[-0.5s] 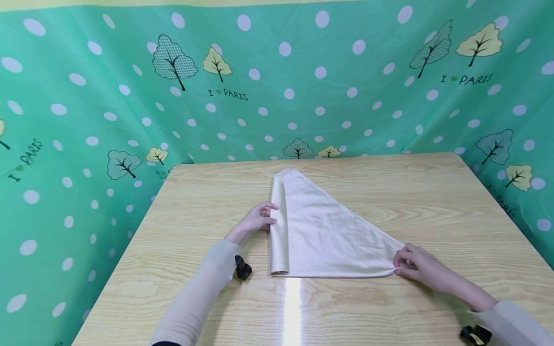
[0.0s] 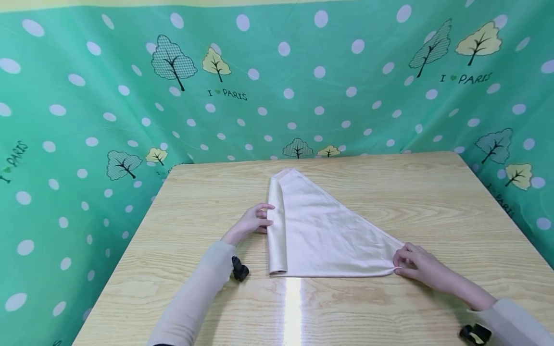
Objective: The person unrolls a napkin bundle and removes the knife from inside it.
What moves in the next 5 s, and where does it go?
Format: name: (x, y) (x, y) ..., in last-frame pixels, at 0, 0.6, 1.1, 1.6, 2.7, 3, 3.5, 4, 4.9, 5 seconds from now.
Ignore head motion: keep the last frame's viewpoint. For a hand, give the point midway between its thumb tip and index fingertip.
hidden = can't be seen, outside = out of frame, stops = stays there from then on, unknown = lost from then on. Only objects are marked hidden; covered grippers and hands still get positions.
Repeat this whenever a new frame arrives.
left hand: (270, 217) (268, 218) (268, 218) (277, 223) (281, 234) (279, 234) (277, 236) (275, 235) (261, 234) (259, 234)

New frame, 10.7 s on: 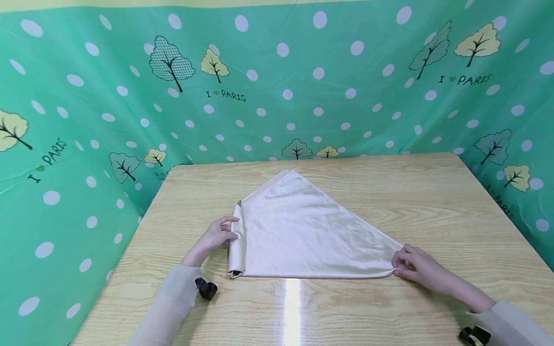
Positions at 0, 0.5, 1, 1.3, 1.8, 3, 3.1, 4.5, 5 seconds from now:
left hand: (234, 230) (231, 230) (228, 231) (231, 233) (236, 242) (241, 250) (241, 249) (232, 247) (222, 246)

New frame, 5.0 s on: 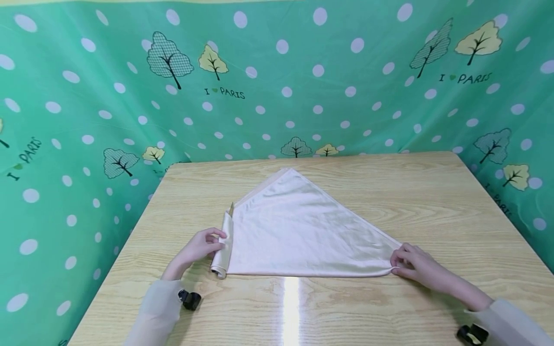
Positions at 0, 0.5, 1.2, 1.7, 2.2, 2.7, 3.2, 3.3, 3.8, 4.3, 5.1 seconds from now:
gold knife with dark handle: (224, 236) (220, 238) (220, 238) (220, 239) (221, 239) (220, 239) (221, 239) (221, 239) (220, 238) (211, 238) (208, 239)
left hand: (220, 244) (214, 244) (212, 243) (214, 242) (220, 250) (221, 253) (220, 252) (219, 252) (217, 251) (206, 247) (196, 248)

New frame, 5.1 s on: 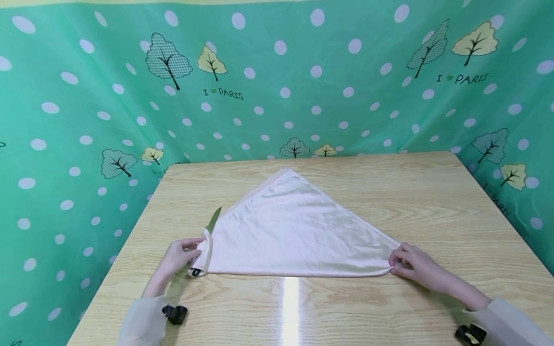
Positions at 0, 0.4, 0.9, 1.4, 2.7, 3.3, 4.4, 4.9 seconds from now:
gold knife with dark handle: (207, 239) (207, 239) (208, 239) (207, 239) (205, 238) (195, 237) stops
left hand: (195, 248) (194, 249) (201, 251) (205, 255) (197, 253) (183, 246) (179, 253) (178, 253)

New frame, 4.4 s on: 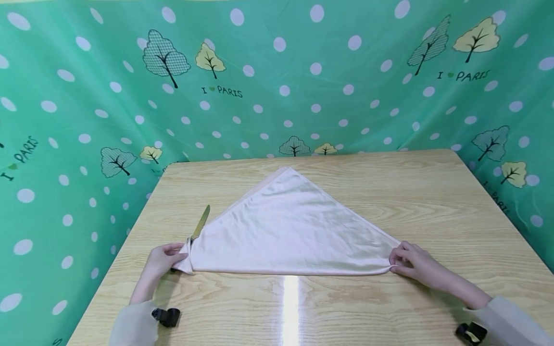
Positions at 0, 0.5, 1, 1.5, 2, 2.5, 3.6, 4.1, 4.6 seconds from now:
left hand: (178, 253) (178, 253) (178, 260) (182, 267) (178, 259) (163, 253) (151, 254) (152, 245) (172, 243)

